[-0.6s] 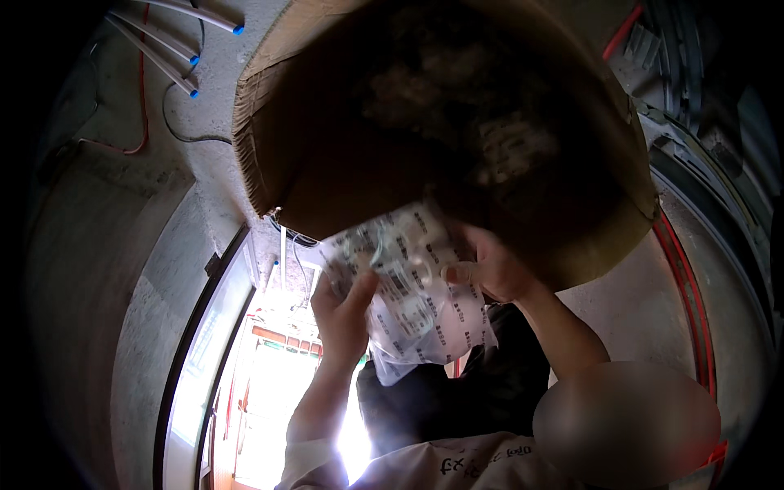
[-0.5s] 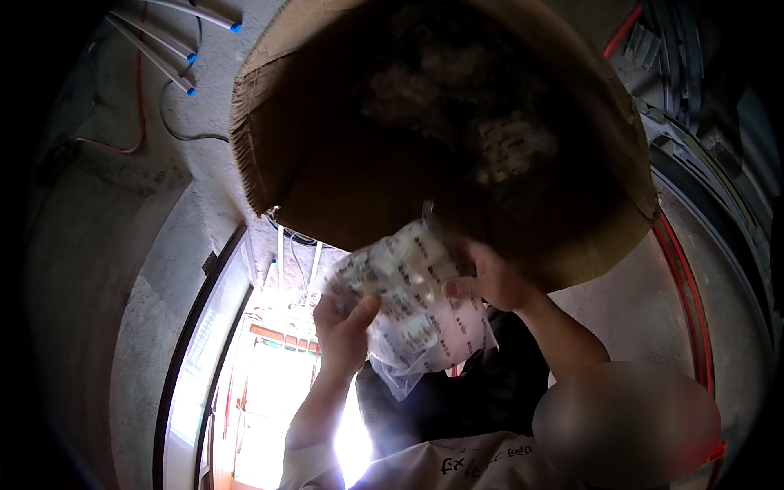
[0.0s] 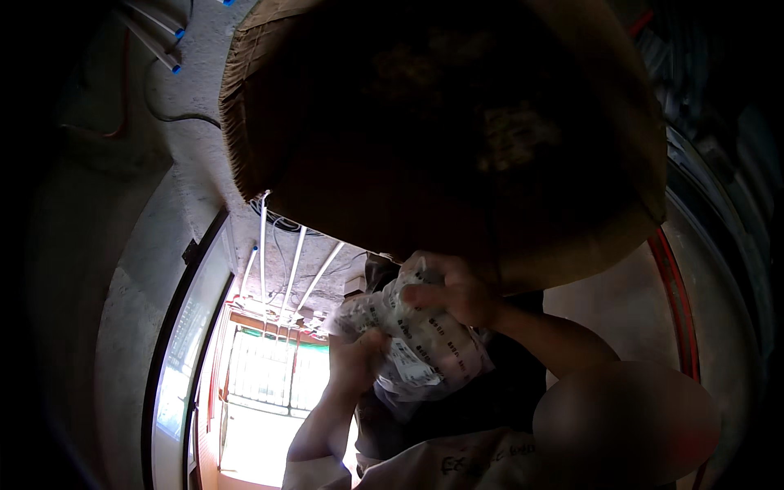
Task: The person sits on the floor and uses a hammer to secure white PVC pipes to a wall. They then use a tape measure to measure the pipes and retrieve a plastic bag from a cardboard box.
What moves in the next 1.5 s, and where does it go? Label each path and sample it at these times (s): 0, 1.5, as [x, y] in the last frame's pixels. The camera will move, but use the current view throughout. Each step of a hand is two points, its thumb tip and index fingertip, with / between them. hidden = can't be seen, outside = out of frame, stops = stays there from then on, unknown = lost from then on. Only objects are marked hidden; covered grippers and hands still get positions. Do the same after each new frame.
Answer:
left hand: [382, 334]/[378, 303] [388, 333]/[401, 299]
right hand: [405, 297]/[402, 286] [494, 159]/[498, 135]

